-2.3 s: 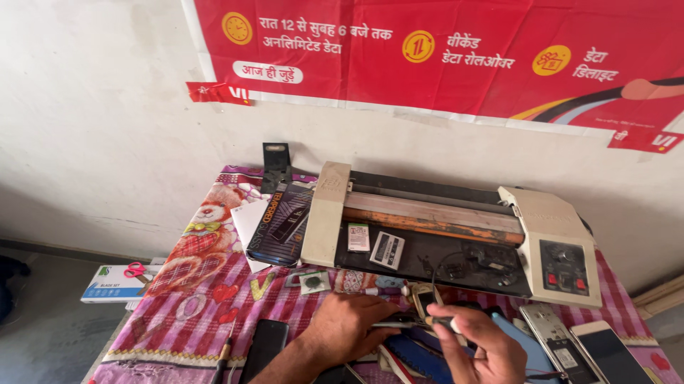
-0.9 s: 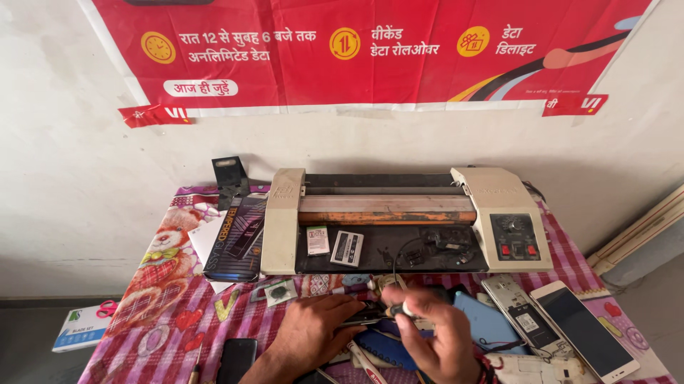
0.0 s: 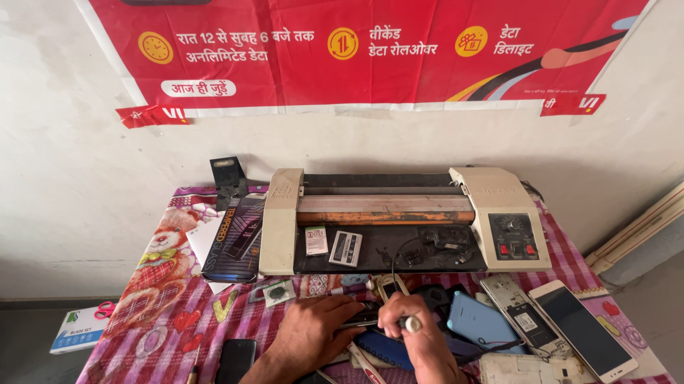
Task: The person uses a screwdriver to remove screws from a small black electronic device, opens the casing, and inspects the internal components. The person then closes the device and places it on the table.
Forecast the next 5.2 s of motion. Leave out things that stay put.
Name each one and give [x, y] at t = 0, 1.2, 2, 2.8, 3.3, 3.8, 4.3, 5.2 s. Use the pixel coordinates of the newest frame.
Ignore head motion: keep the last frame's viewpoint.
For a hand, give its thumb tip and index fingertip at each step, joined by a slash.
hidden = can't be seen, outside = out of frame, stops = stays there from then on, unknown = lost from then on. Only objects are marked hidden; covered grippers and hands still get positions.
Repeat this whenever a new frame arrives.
screwdriver with black handle and white cap: [405, 322] [406, 316] [410, 314] [401, 322] [393, 316] [391, 318] stops
right hand: [409, 320]/[394, 323] [429, 321]/[405, 309] [408, 317]/[402, 294] [388, 325]/[395, 288] [391, 325]/[408, 312] [388, 327]/[409, 315] [384, 329]/[403, 314] [371, 331]/[370, 307]

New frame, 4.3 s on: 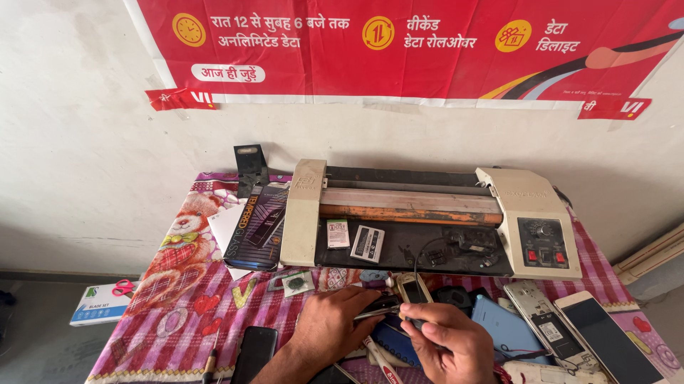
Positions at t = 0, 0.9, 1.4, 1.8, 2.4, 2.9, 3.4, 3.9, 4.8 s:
screwdriver with black handle and white cap: [414, 320] [409, 320] [420, 313] [431, 312] [429, 314] [427, 315] [438, 308] [433, 316] [426, 329]
left hand: [380, 322]/[376, 294] [381, 332]/[378, 303] [376, 325]/[374, 297] [375, 325]/[372, 299] [368, 309]/[362, 266] [367, 307]/[366, 268] [369, 314]/[366, 289] [366, 309]/[360, 282] [361, 310]/[364, 266]
right hand: [407, 328]/[429, 315] [392, 330]/[392, 305] [399, 326]/[400, 298] [403, 324]/[403, 297] [407, 325]/[403, 305] [393, 327]/[401, 289] [399, 326]/[410, 295] [399, 318]/[406, 292] [395, 344]/[393, 300]

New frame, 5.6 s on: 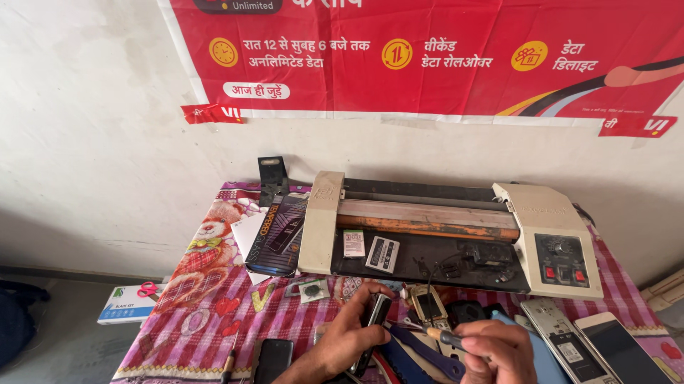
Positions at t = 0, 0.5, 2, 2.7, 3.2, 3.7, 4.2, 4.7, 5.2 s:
screwdriver with black handle and white cap: [444, 336] [439, 335] [453, 284] [458, 286] [462, 289] [444, 282] [449, 283] [454, 283] [458, 287]
small black mobile phone: [374, 325] [376, 332] [405, 317] [410, 321] [413, 339] [383, 310] [391, 307] [386, 305] [385, 308]
left hand: [385, 333]/[392, 296] [389, 341]/[397, 301] [396, 334]/[393, 304] [397, 341]/[394, 313] [391, 355]/[391, 325] [391, 331]/[383, 290] [381, 318]/[367, 288] [381, 316]/[367, 298] [381, 315]/[367, 296]
right hand: [474, 341]/[470, 336] [463, 343]/[461, 339] [428, 327]/[426, 304] [429, 329]/[430, 313] [415, 340]/[424, 318] [405, 327]/[403, 304] [411, 329]/[412, 302] [409, 323]/[409, 301] [411, 323]/[403, 303]

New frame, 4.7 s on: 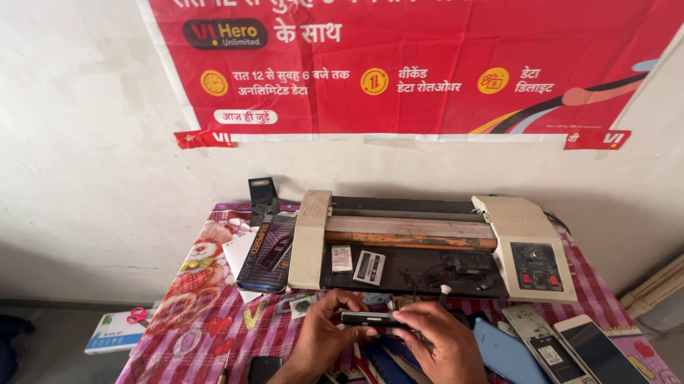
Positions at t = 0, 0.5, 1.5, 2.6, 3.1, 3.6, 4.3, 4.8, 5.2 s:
screwdriver with black handle and white cap: [444, 297] [447, 301] [455, 305] [468, 330] stops
small black mobile phone: [376, 319] [375, 323] [384, 334] [388, 341] [389, 342] [382, 321] [288, 291] [297, 298] [322, 316]
left hand: [372, 331]/[358, 313] [372, 329]/[358, 311] [377, 338]/[373, 314] [376, 357]/[386, 319] [379, 358]/[387, 320] [363, 326]/[361, 287] [279, 268]/[274, 259] [292, 273]/[285, 264] [326, 292]/[317, 278]
right hand: [399, 336]/[398, 314] [401, 336]/[392, 317] [392, 358]/[385, 317] [396, 368]/[395, 314] [386, 363]/[393, 313] [388, 350]/[408, 305] outside/[363, 376] outside/[353, 377] [374, 372]/[371, 348]

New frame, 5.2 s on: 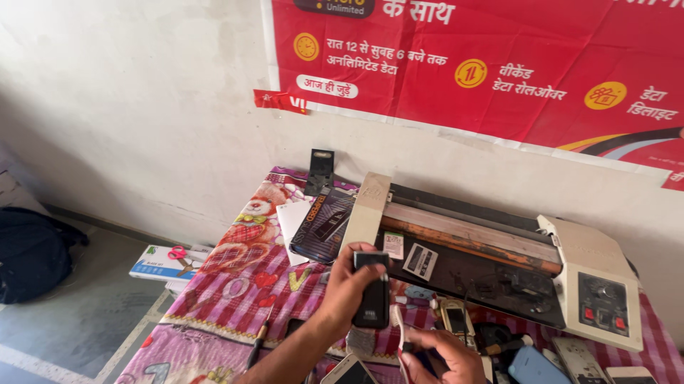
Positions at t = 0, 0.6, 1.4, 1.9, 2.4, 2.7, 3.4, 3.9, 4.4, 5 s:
small black mobile phone: [371, 290] [402, 318] [387, 291] [393, 295] [416, 327] [417, 328] [414, 328] [393, 312] [397, 319] [414, 322]
black phone back casing: hidden hidden hidden hidden hidden hidden [433, 327] [452, 325] [449, 334] [445, 340]
left hand: [381, 267]/[372, 252] [420, 332]/[417, 294] [373, 259]/[374, 250] [373, 260]/[389, 268] [437, 344]/[427, 292] [437, 349]/[430, 297] [421, 308]/[423, 288] [378, 266]/[409, 267] [396, 282]/[416, 280] [424, 336]/[427, 312]
right hand: [408, 357]/[407, 333] [442, 331]/[437, 319] [454, 324]/[446, 313] [443, 331]/[440, 322] [415, 345]/[423, 307] [411, 356]/[423, 304] [434, 346]/[433, 314] [454, 333]/[455, 307] [452, 335]/[442, 311] [460, 324]/[456, 309]

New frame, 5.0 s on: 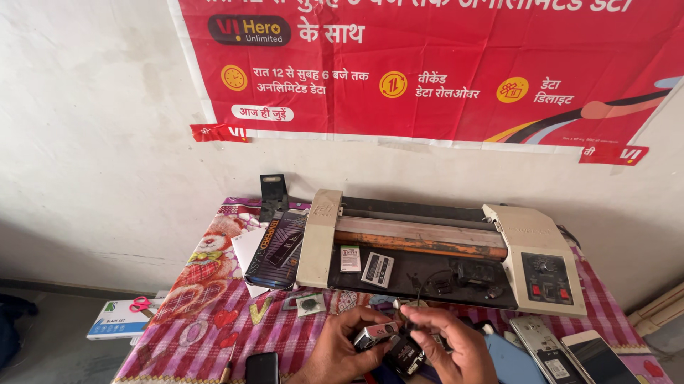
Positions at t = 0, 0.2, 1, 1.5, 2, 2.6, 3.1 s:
small black mobile phone: [375, 336] [376, 334] [365, 344] [357, 332] [335, 314] [342, 312] [345, 314]
black phone back casing: [405, 353] [405, 353] [405, 353] [405, 353] [394, 340] [400, 308] [394, 342]
left hand: [386, 349]/[386, 324] [385, 342]/[386, 317] [352, 303]/[381, 298] [337, 293]/[366, 287] [326, 279]/[347, 276] [314, 279]/[343, 265] [326, 278]/[352, 266]
right hand: [418, 330]/[413, 315] [414, 336]/[407, 319] [417, 327]/[416, 310] [436, 321]/[426, 319] [399, 382]/[412, 327] [407, 341]/[418, 297] [397, 372]/[403, 326]

